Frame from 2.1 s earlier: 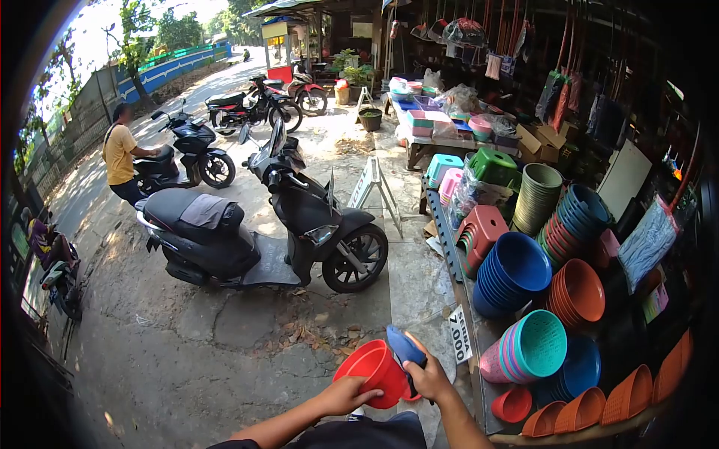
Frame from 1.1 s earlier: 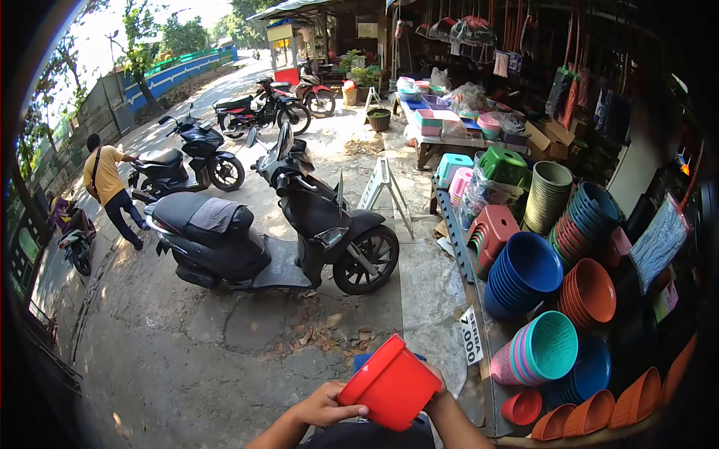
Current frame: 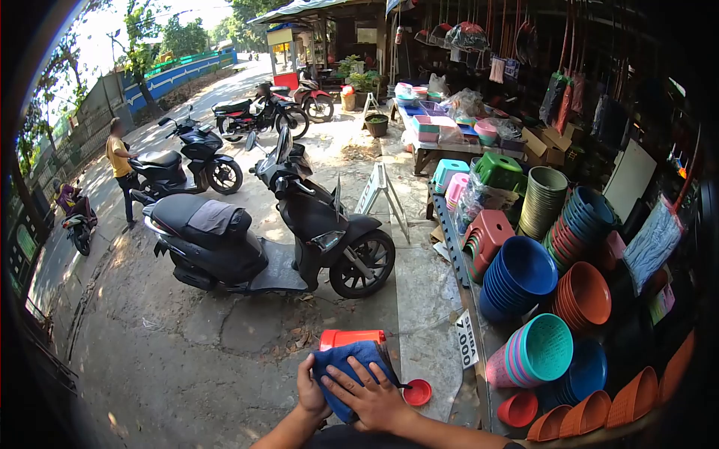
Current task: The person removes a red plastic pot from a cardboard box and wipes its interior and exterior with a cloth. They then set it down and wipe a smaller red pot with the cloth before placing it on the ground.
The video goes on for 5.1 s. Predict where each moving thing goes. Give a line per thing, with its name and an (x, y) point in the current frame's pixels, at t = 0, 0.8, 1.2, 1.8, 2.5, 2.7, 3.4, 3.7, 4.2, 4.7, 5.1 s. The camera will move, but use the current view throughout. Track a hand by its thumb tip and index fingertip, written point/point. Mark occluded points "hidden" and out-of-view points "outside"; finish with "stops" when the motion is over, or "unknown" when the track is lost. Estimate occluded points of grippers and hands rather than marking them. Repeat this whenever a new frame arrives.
red plastic pot: (351, 350) (387, 401) (357, 384) (368, 372) (379, 348) (389, 361) (461, 400) (501, 411) (520, 413) (516, 416) (515, 417)
blue cloth: (351, 370) (401, 364) (377, 362) (404, 363) (422, 384) (423, 389) (467, 430) (490, 438) (507, 431) (502, 435) (499, 434)
left hand: (310, 357)/(343, 349) (365, 379)/(378, 381) (356, 366)/(365, 365) (351, 358)/(361, 355) (389, 374)/(383, 370) (398, 400)/(402, 388) (446, 406)/(446, 387) (494, 410)/(496, 392) (513, 404)/(520, 390) (511, 408)/(514, 400) (507, 410)/(505, 403)
right hand: (350, 416)/(327, 381) (411, 367)/(393, 367) (376, 403)/(365, 369) (398, 389)/(403, 359) (437, 385)/(436, 370) (416, 380)/(438, 364) (476, 420)/(475, 422) (505, 428)/(500, 429) (521, 422)/(518, 426) (517, 427)/(514, 432) (513, 426)/(514, 431)

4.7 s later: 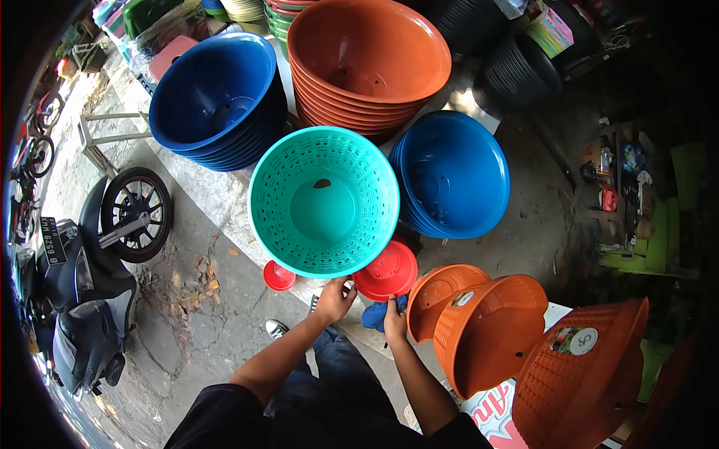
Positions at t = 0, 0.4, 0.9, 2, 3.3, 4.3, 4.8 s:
red plastic pot: (385, 271) (387, 265) (379, 252) stops
blue cloth: (379, 314) (377, 310) (342, 331) (286, 281) (173, 386) (177, 377) (190, 379)
red plastic pot: (279, 275) (279, 275) (279, 275) (272, 279) (174, 381) (178, 397) (175, 414)
left hand: (355, 288)/(354, 272) (360, 283)/(352, 269) (286, 317)/(280, 307) (267, 291)/(260, 283) (190, 400)/(154, 375) (193, 414)/(155, 391) (185, 425)/(149, 403)
right hand: (391, 296)/(397, 293) (386, 293)/(399, 288) (340, 310)/(345, 314) (279, 271)/(285, 266) (178, 396)/(174, 381) (194, 399)/(165, 375) (209, 395)/(184, 371)

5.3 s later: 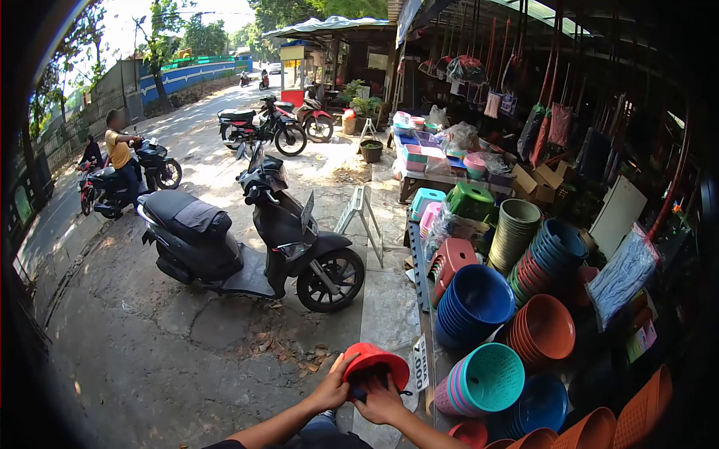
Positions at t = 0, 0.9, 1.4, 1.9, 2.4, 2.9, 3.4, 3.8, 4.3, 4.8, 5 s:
blue cloth: (368, 382) (387, 378) (413, 380) (419, 367) (404, 366) (385, 366) (374, 356) (393, 355) (366, 347) (363, 370) (369, 374)
red plastic pot: (375, 370) (374, 381) (351, 356) (379, 373) (366, 380) (362, 369) (361, 385) (372, 378) (354, 383) (357, 348) (363, 351)
left hand: (348, 382)/(357, 355) (349, 394)/(356, 367) (333, 377)/(323, 348) (356, 392)/(346, 360) (370, 420)/(364, 405) (359, 365)/(366, 372) (354, 384)/(354, 384) (357, 388)/(357, 387) (356, 362)/(355, 373) (338, 342)/(354, 349) (332, 341)/(355, 343)
right hand: (353, 402)/(360, 376) (413, 368)/(384, 358) (442, 382)/(418, 364) (400, 384)/(404, 368) (398, 384)/(392, 374) (370, 402)/(370, 366) (374, 374)/(367, 345) (392, 361)/(374, 367) (356, 373)/(362, 338) (340, 402)/(335, 370) (345, 404)/(342, 376)

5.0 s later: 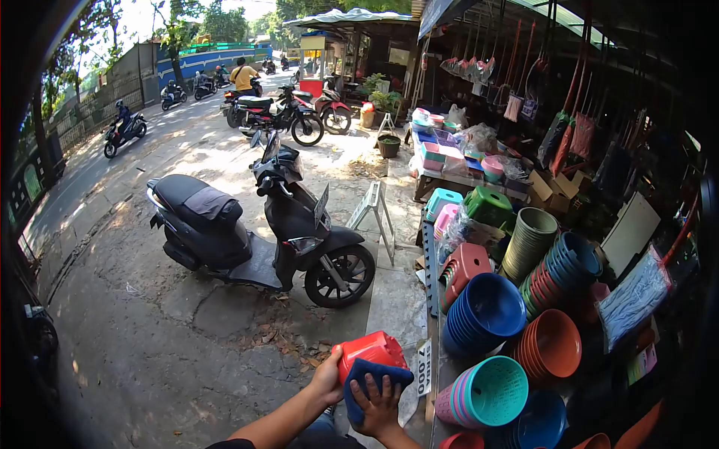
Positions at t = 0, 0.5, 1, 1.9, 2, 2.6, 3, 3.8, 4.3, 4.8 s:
blue cloth: (376, 384) (411, 370) (374, 379) (405, 377) (399, 383) (405, 405) (388, 413) (430, 448) outside outside
red plastic pot: (372, 359) (376, 396) (359, 411) (363, 388) (358, 387) (358, 370) (375, 381) (458, 427) (466, 447) (470, 448)
left hand: (341, 347)/(364, 350) (346, 364)/(369, 371) (358, 381)/(366, 394) (337, 368)/(356, 373) (330, 364)/(351, 369) (348, 371)/(351, 372) (365, 413)/(372, 406) (431, 420)/(440, 409) (450, 444)/(458, 432) outside/(460, 434)
right hand: (348, 412)/(348, 385) (419, 381)/(394, 376) (370, 404)/(366, 373) (394, 399)/(397, 373) (391, 404)/(393, 375) (427, 414)/(414, 394) (387, 403)/(396, 389) (438, 443)/(444, 446) outside outside

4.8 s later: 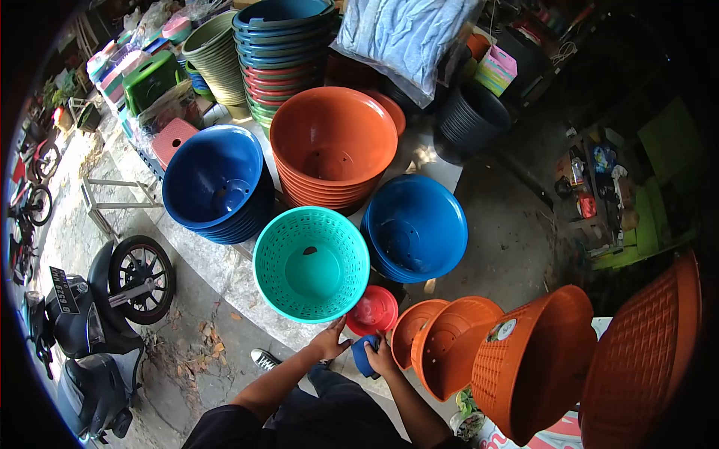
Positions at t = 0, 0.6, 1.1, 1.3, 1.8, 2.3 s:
blue cloth: (364, 355) (347, 362) (285, 330) (251, 320) (219, 271) (149, 195)
left hand: (352, 342)/(343, 315) (295, 356)/(294, 355) (197, 407)/(200, 412) (194, 415)/(199, 421) (149, 355)/(158, 362) (106, 269)/(111, 279)
right hand: (365, 343)/(381, 328) (342, 362)/(348, 357) (273, 329)/(283, 315) (243, 321)/(252, 305) (218, 276)/(226, 271) (147, 194)/(155, 192)

